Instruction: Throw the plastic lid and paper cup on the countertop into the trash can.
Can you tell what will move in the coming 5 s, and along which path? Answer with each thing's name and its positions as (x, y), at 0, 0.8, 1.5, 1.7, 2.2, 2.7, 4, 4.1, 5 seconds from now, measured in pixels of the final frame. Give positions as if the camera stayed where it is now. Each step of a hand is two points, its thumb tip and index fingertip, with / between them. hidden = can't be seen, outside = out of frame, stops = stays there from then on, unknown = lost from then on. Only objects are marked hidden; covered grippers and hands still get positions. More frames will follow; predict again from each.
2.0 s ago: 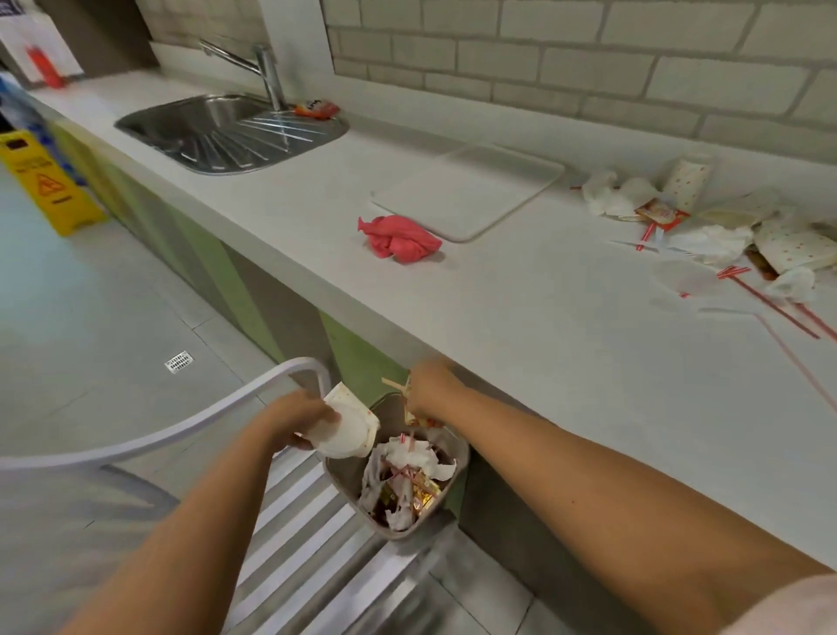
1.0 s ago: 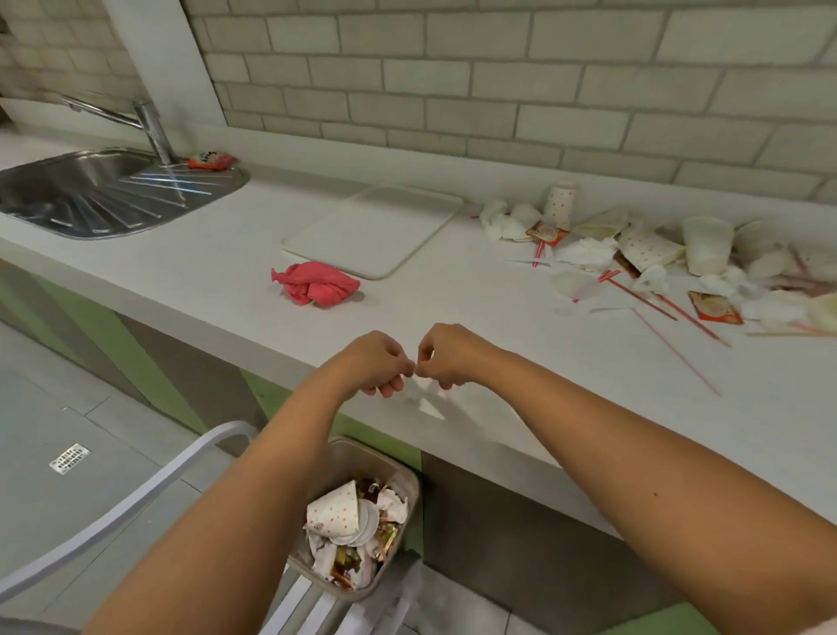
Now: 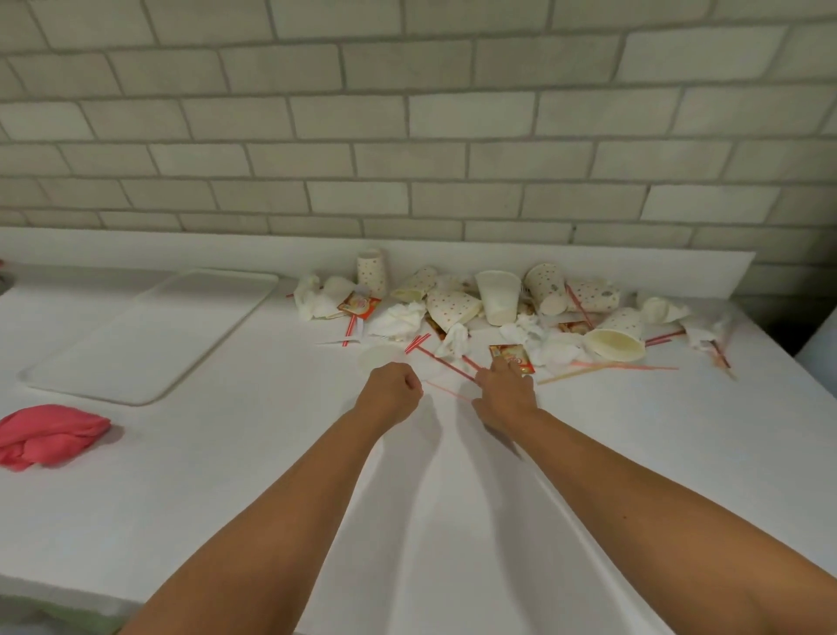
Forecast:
bunch of long red and pink straws: (455, 373) (469, 366) (520, 380) (490, 369) (418, 406) (375, 403) (300, 429) (285, 434) outside
short red straw: (442, 361) (442, 361) (442, 361) (442, 361) (439, 348) (430, 355) (386, 334) (387, 334) (75, 507)
round plastic lid: (379, 359) (379, 359) (379, 359) (379, 359) (379, 359) (379, 359) (380, 359) (379, 359) (86, 600)
white plastic fork: (390, 393) (390, 393) (390, 393) (390, 393) (404, 387) (416, 381) hidden hidden hidden
left hand: (411, 384)/(417, 391) (454, 373)/(457, 378) (496, 347)/(504, 371) (475, 356)/(489, 362) (395, 379)/(408, 367) (351, 368)/(364, 354) (272, 378)/(289, 378) (258, 382)/(275, 381) outside
right hand: (478, 396)/(479, 373) (506, 389)/(498, 381) (503, 360)/(503, 376) (481, 358)/(480, 375) (446, 371)/(439, 383) (461, 376)/(456, 366) (373, 363)/(403, 345) (371, 369)/(401, 345) (57, 591)/(59, 573)

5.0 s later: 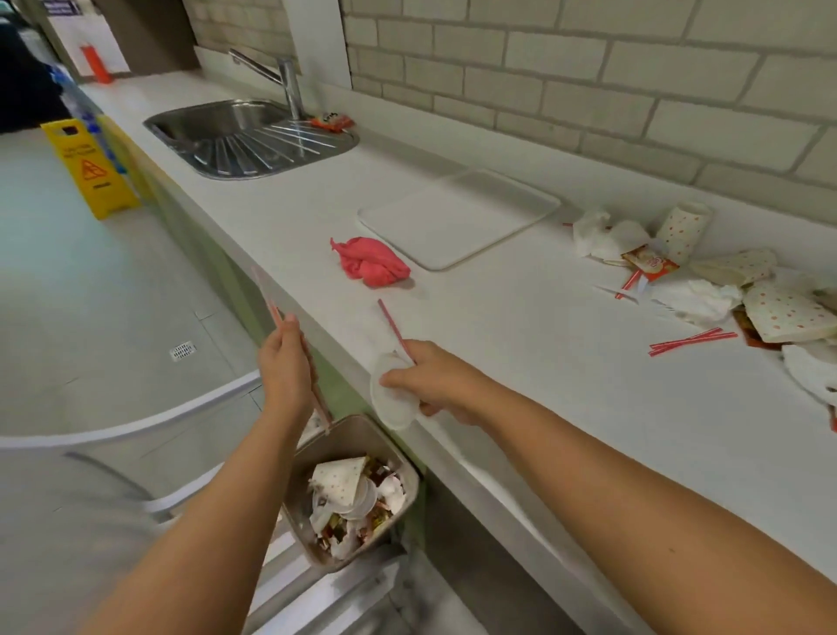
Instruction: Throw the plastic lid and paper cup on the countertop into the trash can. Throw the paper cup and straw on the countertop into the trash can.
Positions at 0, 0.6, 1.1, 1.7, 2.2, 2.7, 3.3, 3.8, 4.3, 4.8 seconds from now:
bunch of long red and pink straws: (298, 360) (283, 425) hidden hidden hidden hidden hidden hidden hidden hidden
short red straw: (392, 323) (341, 411) hidden hidden hidden hidden hidden hidden hidden hidden
round plastic lid: (392, 391) (344, 420) (349, 516) stops
pair of red striped straws: (692, 342) (692, 342) (692, 342) (692, 342) (692, 342) (700, 338) (700, 349) (751, 355) (822, 387) (771, 386)
orange creamer wrapper: outside outside outside outside outside outside outside outside outside (823, 427)
crumpled white tissue wad: (813, 371) (813, 371) (813, 371) (813, 371) (813, 371) (813, 371) outside outside outside outside
left hand: (292, 314)/(302, 344) (295, 439)/(314, 443) (303, 455)/(318, 432) (439, 338)/(443, 337) (636, 358)/(635, 352) (695, 347)/(693, 345) (689, 343)/(679, 344) (734, 357)/(735, 350) outside/(824, 399) (811, 421)/(771, 407)
right hand: (382, 374)/(380, 362) (345, 442)/(340, 449) (341, 443)/(341, 437) (453, 359)/(448, 369) (708, 381)/(692, 378) outside outside/(836, 352) outside outside outside

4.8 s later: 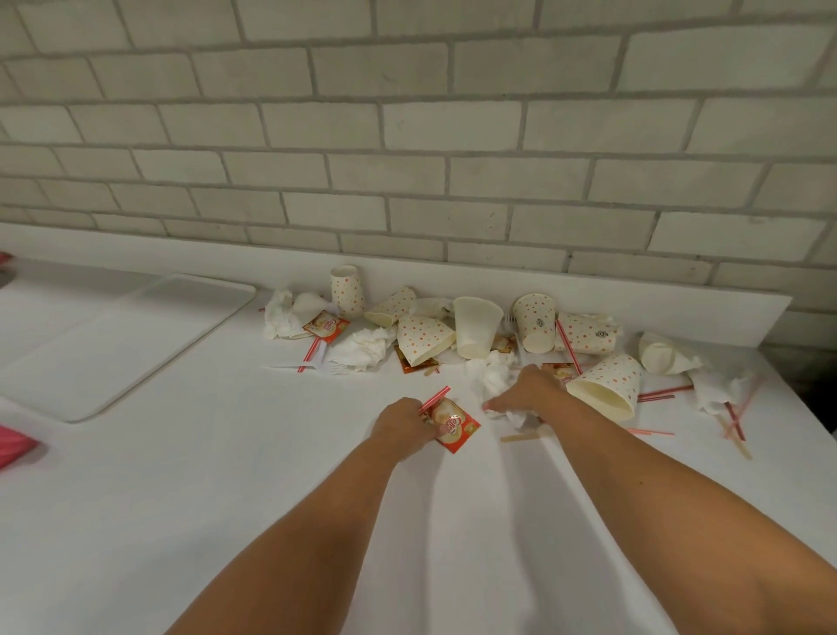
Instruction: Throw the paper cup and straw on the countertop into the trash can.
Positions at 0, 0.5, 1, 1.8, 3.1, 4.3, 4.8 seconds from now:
pair of red striped straws: (434, 398) (405, 413) (196, 448) outside hidden hidden hidden
orange creamer wrapper: (451, 424) (419, 442) (196, 506) hidden hidden hidden hidden
crumpled white tissue wad: (500, 389) (493, 396) (258, 448) outside outside hidden hidden
bunch of thin pink straws: (647, 432) (647, 432) (647, 432) (647, 432) (647, 432) (647, 432) (626, 447)
left hand: (443, 423)/(425, 422) (402, 432)/(397, 442) (200, 476)/(188, 497) outside (154, 518)/(147, 532) (547, 445)/(552, 409) (559, 433)/(563, 438)
right hand: (477, 407)/(517, 377) (476, 419)/(510, 388) (237, 443)/(284, 401) outside (169, 566)/(181, 568) (581, 438)/(570, 428) (586, 439)/(575, 440)

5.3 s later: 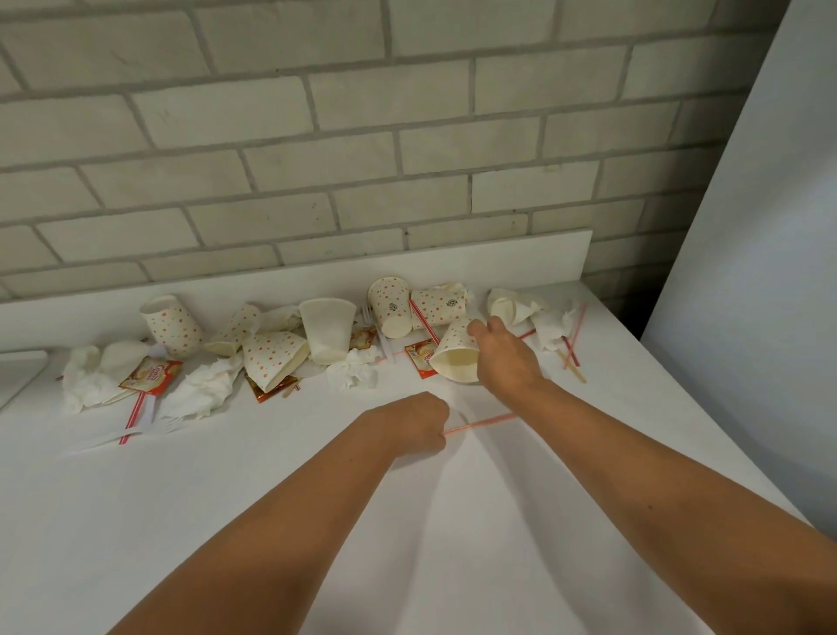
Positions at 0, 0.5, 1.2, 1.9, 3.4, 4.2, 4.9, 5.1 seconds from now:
bunch of thin pink straws: (479, 423) (483, 396) (462, 304) (421, 284) (428, 293) (154, 388) outside outside
dotted paper cup: (456, 351) (492, 326) (443, 359) (425, 335) (432, 349) (205, 457) outside outside
pair of dark red straws: (526, 335) (526, 335) (526, 335) (455, 377) (531, 350) (360, 372) outside outside
white tissue with straws and stirrer: (557, 333) (557, 333) (557, 333) (557, 333) (542, 359) (338, 398) outside outside
left hand: (435, 432)/(431, 432) (424, 421)/(438, 404) (448, 341)/(451, 319) (419, 313)/(417, 321) (423, 325)/(424, 326) (162, 434)/(152, 456) outside outside
right hand: (495, 357)/(474, 322) (530, 329)/(517, 302) (475, 338)/(456, 346) (488, 372)/(476, 368) (552, 377)/(551, 369) (384, 419)/(384, 390) outside outside

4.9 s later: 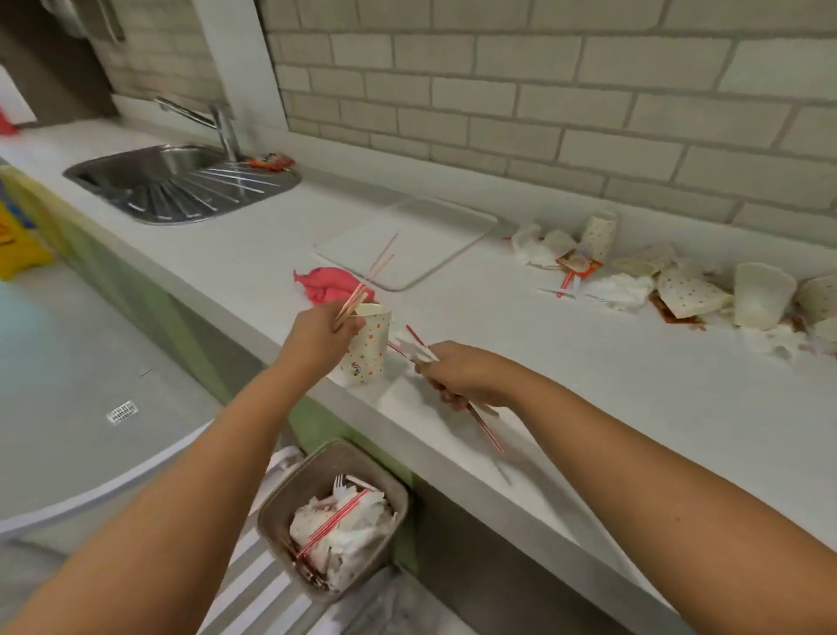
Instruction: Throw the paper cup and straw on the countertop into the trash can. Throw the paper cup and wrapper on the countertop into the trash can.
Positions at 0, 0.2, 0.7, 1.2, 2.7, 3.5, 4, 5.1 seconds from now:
bunch of thin pink straws: (366, 279) (283, 317) (271, 403) (274, 427) hidden hidden hidden hidden
dotted paper cup: (365, 343) (286, 379) (273, 463) (362, 505) hidden hidden hidden hidden
pair of dark red straws: (416, 339) (347, 400) hidden hidden hidden hidden hidden hidden
white tissue with straws and stirrer: (425, 359) (350, 410) (322, 490) stops
small crumpled white tissue: (777, 342) (777, 342) (777, 342) (777, 342) (777, 342) (777, 342) (806, 336) (791, 380)
left hand: (359, 312)/(358, 321) (277, 350)/(273, 360) (265, 438)/(266, 437) (276, 457)/(292, 473) (491, 330)/(498, 337) (763, 356)/(762, 346) (822, 353)/(810, 328) (832, 358)/(804, 352)
right hand: (428, 367)/(426, 377) (364, 431)/(358, 436) (317, 461)/(317, 431) (349, 470)/(346, 459) (499, 364)/(501, 373) (831, 380)/(814, 386) outside outside

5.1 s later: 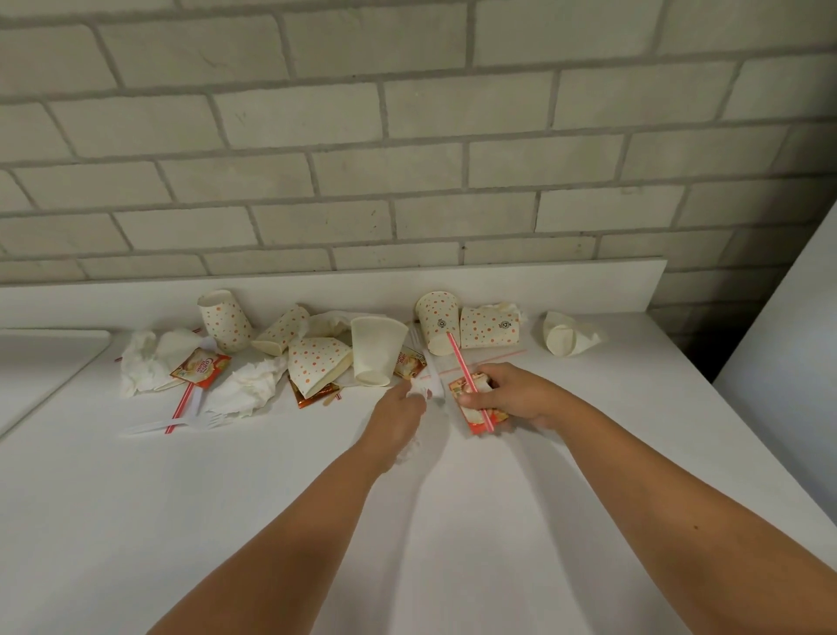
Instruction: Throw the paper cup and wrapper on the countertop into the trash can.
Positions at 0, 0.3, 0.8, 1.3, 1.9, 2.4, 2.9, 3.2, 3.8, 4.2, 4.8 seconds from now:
orange creamer wrapper with red straw: (477, 402) (434, 420) (400, 420) (389, 421) (366, 384) (353, 388) (249, 443) (28, 541) outside outside outside
small crumpled white tissue: (415, 426) (403, 424) (375, 423) (364, 431) (342, 398) (326, 411) (204, 444) outside outside outside outside
white plastic fork with pink straw: (430, 367) (429, 364) (428, 359) (443, 363) (438, 370) (439, 377) (351, 351) (116, 425) outside outside hidden
plain white paper cup: (377, 348) (377, 348) (377, 348) (377, 348) (391, 355) (375, 375) (290, 432) (101, 511) outside outside outside
left hand: (426, 396)/(418, 387) (426, 379)/(424, 378) (394, 379)/(396, 382) (383, 376)/(375, 376) (387, 347)/(386, 322) (375, 355)/(368, 354) (279, 388)/(272, 399) (93, 442)/(111, 439) outside outside outside
right hand: (456, 400)/(460, 392) (411, 416)/(408, 405) (434, 371)/(437, 366) (473, 377)/(469, 380) (471, 395)/(465, 383) (469, 392)/(464, 385) (350, 374)/(363, 386) (119, 462)/(155, 477) outside outside outside

